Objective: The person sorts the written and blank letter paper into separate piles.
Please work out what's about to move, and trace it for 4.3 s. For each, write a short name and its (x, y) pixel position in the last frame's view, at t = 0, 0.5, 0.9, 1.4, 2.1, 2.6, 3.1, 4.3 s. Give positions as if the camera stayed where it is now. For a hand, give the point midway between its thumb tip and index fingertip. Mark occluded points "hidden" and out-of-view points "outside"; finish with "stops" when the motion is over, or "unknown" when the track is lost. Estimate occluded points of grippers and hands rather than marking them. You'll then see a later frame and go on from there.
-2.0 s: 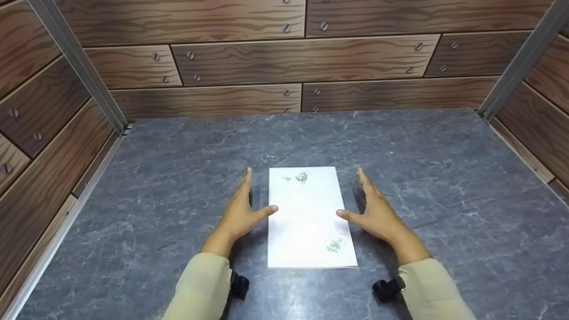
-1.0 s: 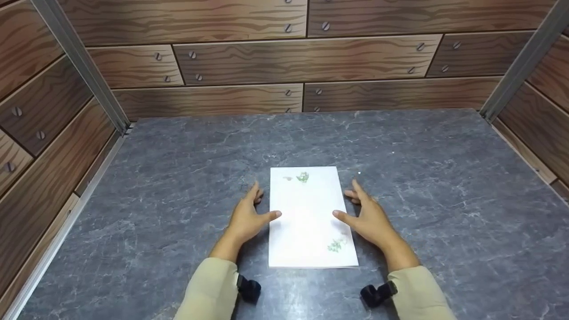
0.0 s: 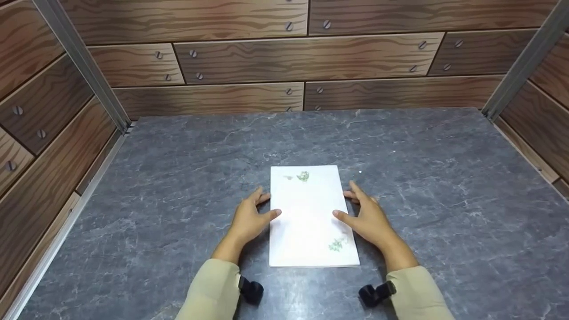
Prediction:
white letter paper with green floral print: (309, 214) (309, 214) (309, 214) (309, 212) (305, 205) (294, 204) (278, 205) (245, 212)
left hand: (280, 201) (279, 199) (280, 202) (279, 201) (276, 198) (265, 197) (251, 199) (220, 205)
right hand: (349, 199) (348, 198) (350, 197) (351, 196) (348, 195) (337, 195) (323, 194) (292, 200)

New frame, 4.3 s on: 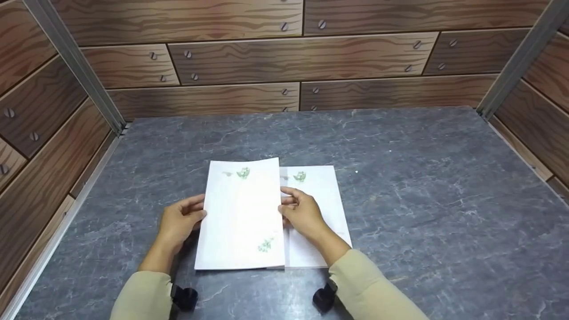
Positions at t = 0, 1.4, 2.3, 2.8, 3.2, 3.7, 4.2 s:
white letter paper with green floral print: (242, 213) (221, 217) stops
left hand: (216, 207) (195, 210) (192, 213) (190, 203) (192, 196) (207, 193) (233, 193)
right hand: (288, 200) (271, 206) (271, 205) (270, 198) (272, 192) (282, 186) unknown

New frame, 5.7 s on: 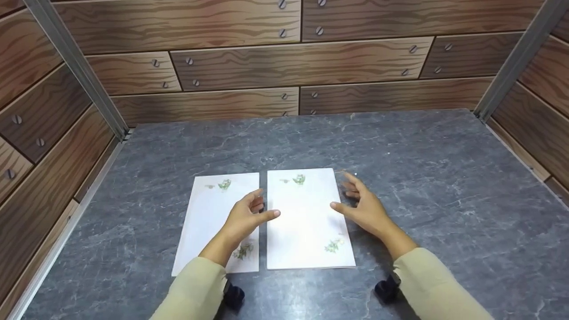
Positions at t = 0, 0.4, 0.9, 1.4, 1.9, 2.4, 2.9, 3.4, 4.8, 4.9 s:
white letter paper with green floral print: (306, 217) (306, 217) (306, 217) (306, 217) (306, 216) (306, 216) (304, 209) (300, 204) (256, 205) (252, 207)
left hand: (279, 203) (281, 206) (280, 207) (280, 206) (280, 203) (279, 207) (275, 207) (271, 204) (228, 207) (225, 208)
right hand: (345, 192) (348, 197) (347, 203) (346, 204) (346, 202) (348, 201) (347, 201) (343, 198) (302, 198) (298, 199)

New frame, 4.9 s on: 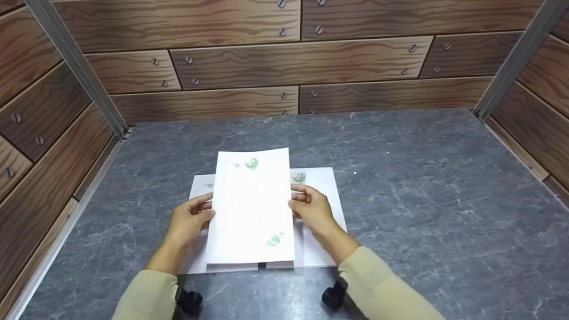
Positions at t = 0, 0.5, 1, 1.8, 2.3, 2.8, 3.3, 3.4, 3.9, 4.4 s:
white letter paper with green floral print: (252, 205) (238, 208) (227, 211) (220, 219) stops
left hand: (224, 206) (210, 210) (200, 212) (192, 217) (191, 219) (191, 221) (191, 221) (191, 220) (191, 217) (189, 204)
right hand: (298, 197) (284, 201) (274, 204) (265, 208) (266, 208) (268, 208) (267, 206) (266, 205) (264, 205) (265, 195)

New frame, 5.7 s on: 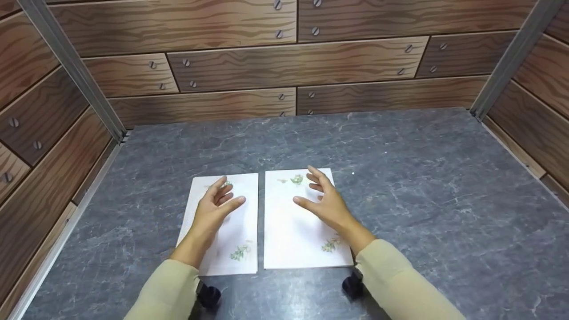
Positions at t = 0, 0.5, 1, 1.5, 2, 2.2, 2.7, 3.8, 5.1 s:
left hand: (245, 191) (265, 194) (274, 199) (277, 201) (277, 204) (277, 204) (277, 202) (275, 201) (270, 204)
right hand: (310, 186) (326, 185) (340, 190) (345, 197) (344, 203) (343, 204) (343, 203) (344, 201) (340, 200)

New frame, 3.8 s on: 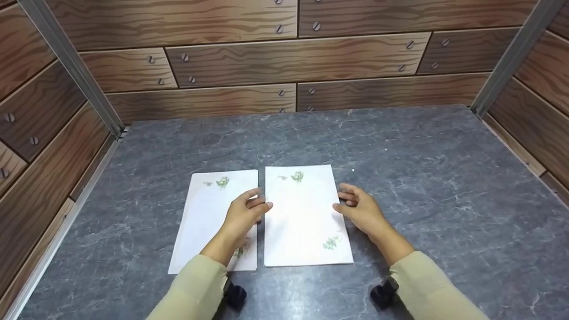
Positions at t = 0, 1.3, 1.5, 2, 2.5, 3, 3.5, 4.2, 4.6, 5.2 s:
white letter paper with green floral print: (303, 213) (298, 207) (293, 205) (274, 203) (254, 206) (237, 209) (225, 210) (219, 215) stops
left hand: (275, 198) (270, 201) (266, 198) (246, 197) (227, 200) (210, 202) (199, 203) (193, 206) stops
right hand: (344, 198) (340, 197) (335, 195) (317, 192) (298, 194) (282, 196) (271, 199) stops

